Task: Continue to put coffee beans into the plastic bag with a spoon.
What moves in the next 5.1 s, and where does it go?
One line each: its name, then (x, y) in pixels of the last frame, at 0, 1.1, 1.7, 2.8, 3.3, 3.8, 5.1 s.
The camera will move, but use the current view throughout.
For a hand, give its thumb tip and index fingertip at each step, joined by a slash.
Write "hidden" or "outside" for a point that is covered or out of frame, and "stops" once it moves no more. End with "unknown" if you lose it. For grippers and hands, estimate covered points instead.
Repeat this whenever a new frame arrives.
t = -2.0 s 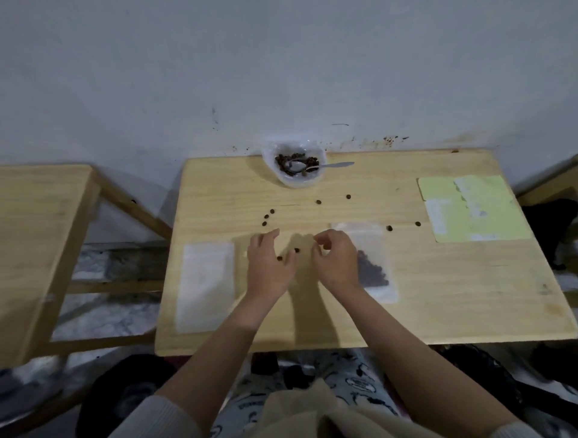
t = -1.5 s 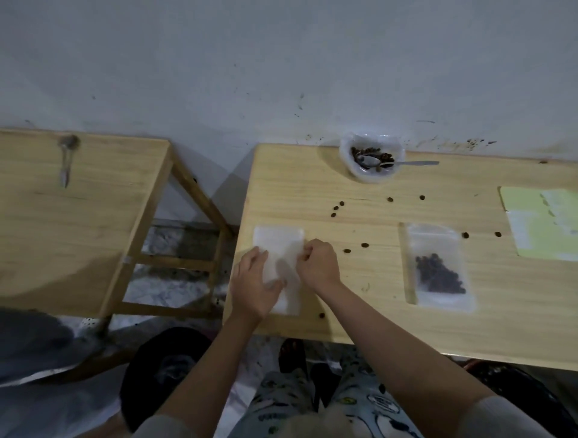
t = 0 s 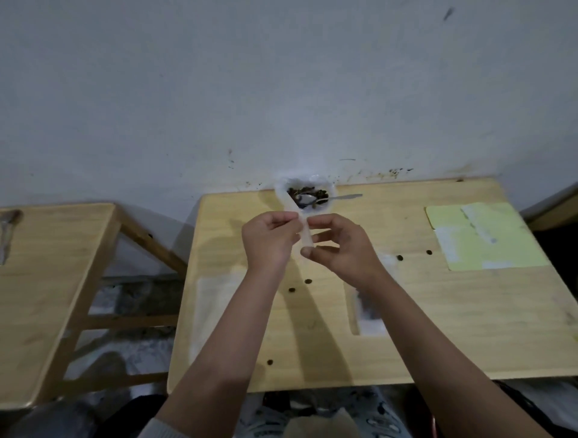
translucent zip bag: (299, 224) (339, 231) (349, 225) (337, 220) (340, 221) (317, 227) (313, 212)
left hand: (300, 225)/(298, 218) (334, 211)/(331, 207) (334, 216)/(334, 213) (345, 256)/(296, 201) (361, 249)/(308, 195) (333, 241)/(290, 209) (331, 228)/(298, 197)
right hand: (302, 252)/(307, 226) (347, 210)/(348, 211) (356, 200)/(347, 198) (348, 219)/(348, 205) (337, 223)/(341, 208) (353, 209)/(354, 215) (353, 190)/(345, 195)

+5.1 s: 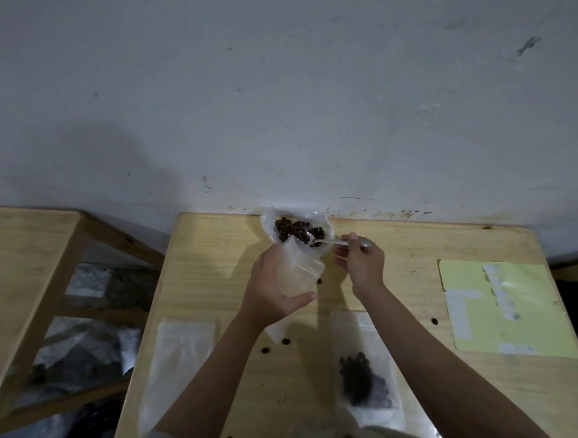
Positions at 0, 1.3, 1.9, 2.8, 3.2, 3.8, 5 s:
translucent zip bag: (294, 277) (286, 282) (290, 276) (281, 282) (284, 275) (285, 275) (267, 287)
metal spoon: (331, 242) (329, 237) (325, 240) (345, 245) (318, 236) (321, 233) (311, 241)
left hand: (316, 293)/(283, 241) (308, 297)/(267, 242) (311, 296)/(277, 243) (304, 298)/(262, 243) (307, 288)/(267, 239) (305, 288)/(271, 243) (293, 304)/(246, 253)
right hand: (353, 235)/(342, 240) (345, 232)/(336, 232) (343, 236)/(331, 238) (372, 235)/(361, 237) (332, 231)/(324, 232) (341, 229)/(330, 231) (324, 237)/(325, 239)

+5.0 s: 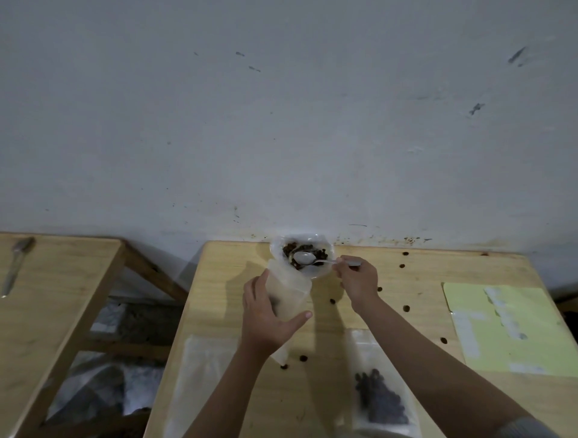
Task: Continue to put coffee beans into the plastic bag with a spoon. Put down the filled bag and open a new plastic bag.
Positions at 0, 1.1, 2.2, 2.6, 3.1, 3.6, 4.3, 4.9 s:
translucent zip bag: (288, 300) (335, 356) (351, 437) (369, 427) (379, 427) (377, 398) (379, 390) (379, 397)
left hand: (312, 315)/(269, 271) (309, 313)/(312, 320) (345, 373)/(344, 383) (366, 377)/(370, 381) (377, 374)/(378, 378) (358, 382)/(353, 378) (364, 387)/(351, 356) (205, 403)/(192, 376)
right hand: (336, 259)/(337, 261) (380, 320)/(378, 329) (370, 398)/(377, 392) (386, 386)/(388, 381) (420, 380)/(407, 382) (403, 409)/(425, 390) (400, 387)/(408, 372) (234, 397)/(239, 402)

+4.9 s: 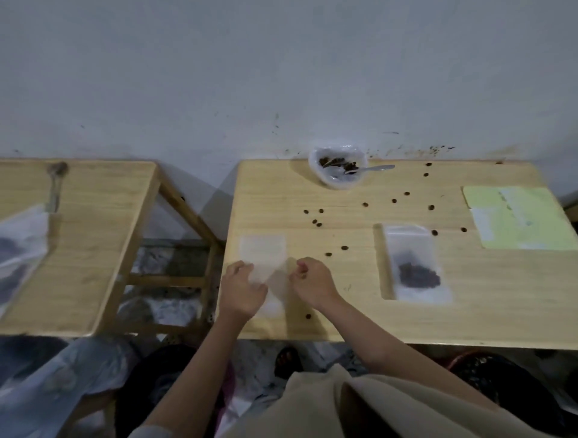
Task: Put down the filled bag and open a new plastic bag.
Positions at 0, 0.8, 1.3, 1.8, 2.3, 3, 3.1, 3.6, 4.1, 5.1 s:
translucent zip bag: (265, 272) (267, 274) (320, 253) (400, 207) (416, 197) (403, 203) (407, 207) (414, 198) (405, 201) (349, 201)
left hand: (265, 283)/(249, 266) (253, 270)/(247, 248) (295, 233)/(310, 213) (391, 199)/(380, 193) (397, 193)/(397, 186) (384, 212)/(389, 206) (388, 222)/(393, 216) (423, 228)/(389, 189) (392, 236)/(359, 186) (368, 216)/(320, 176)
right hand: (292, 274)/(296, 279) (292, 268)/(295, 264) (357, 226)/(354, 230) (393, 214)/(400, 220) (402, 201)/(412, 196) (404, 198)/(394, 193) (412, 190)/(401, 186) (406, 200)/(411, 195) (411, 200)/(421, 189) (381, 175)/(381, 181)

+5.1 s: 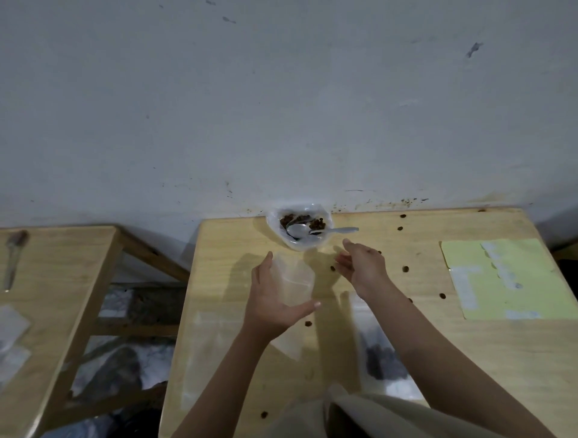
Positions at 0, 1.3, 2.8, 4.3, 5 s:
translucent zip bag: (292, 294) (300, 263) (291, 264) (290, 256) (290, 258)
metal spoon: (322, 231) (331, 233) (335, 221) (340, 220) (311, 223)
left hand: (321, 303)/(271, 251) (328, 262)/(284, 214) (315, 279)/(276, 224) (312, 271)/(270, 215) (311, 275)/(272, 223)
right hand: (342, 243)/(345, 247) (346, 231)/(339, 232) (354, 218)/(346, 216) (368, 212)/(356, 216) (317, 221)/(314, 218)

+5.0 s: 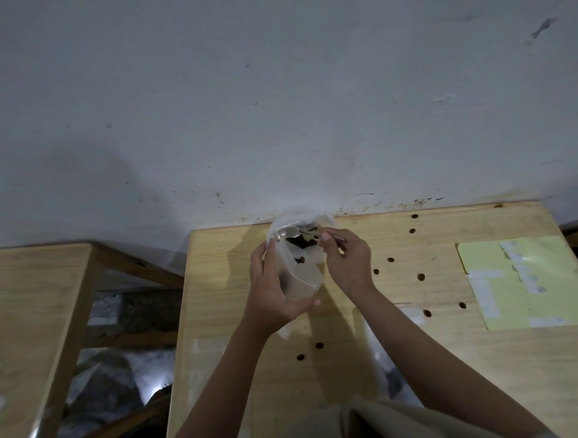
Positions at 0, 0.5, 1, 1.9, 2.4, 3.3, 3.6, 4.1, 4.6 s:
translucent zip bag: (298, 280) (295, 281) (295, 281) (291, 290) (285, 315) (371, 418) (383, 429) (394, 427) (404, 411)
metal spoon: (318, 235) (322, 245) (347, 234) (329, 243) stops
left hand: (324, 300)/(274, 238) (319, 301)/(269, 241) (319, 301)/(267, 241) (324, 307)/(256, 254) (322, 333)/(241, 277) (333, 365)/(336, 384) (354, 385)/(351, 397) (380, 383)/(385, 386) (380, 365)/(392, 374)
right hand: (325, 233)/(320, 229) (339, 243)/(331, 243) (375, 226)/(364, 229) (345, 241)/(341, 238) (343, 249)/(370, 250) (399, 383)/(410, 400) (401, 400)/(413, 415) (403, 395)/(419, 413) (431, 378)/(431, 378)

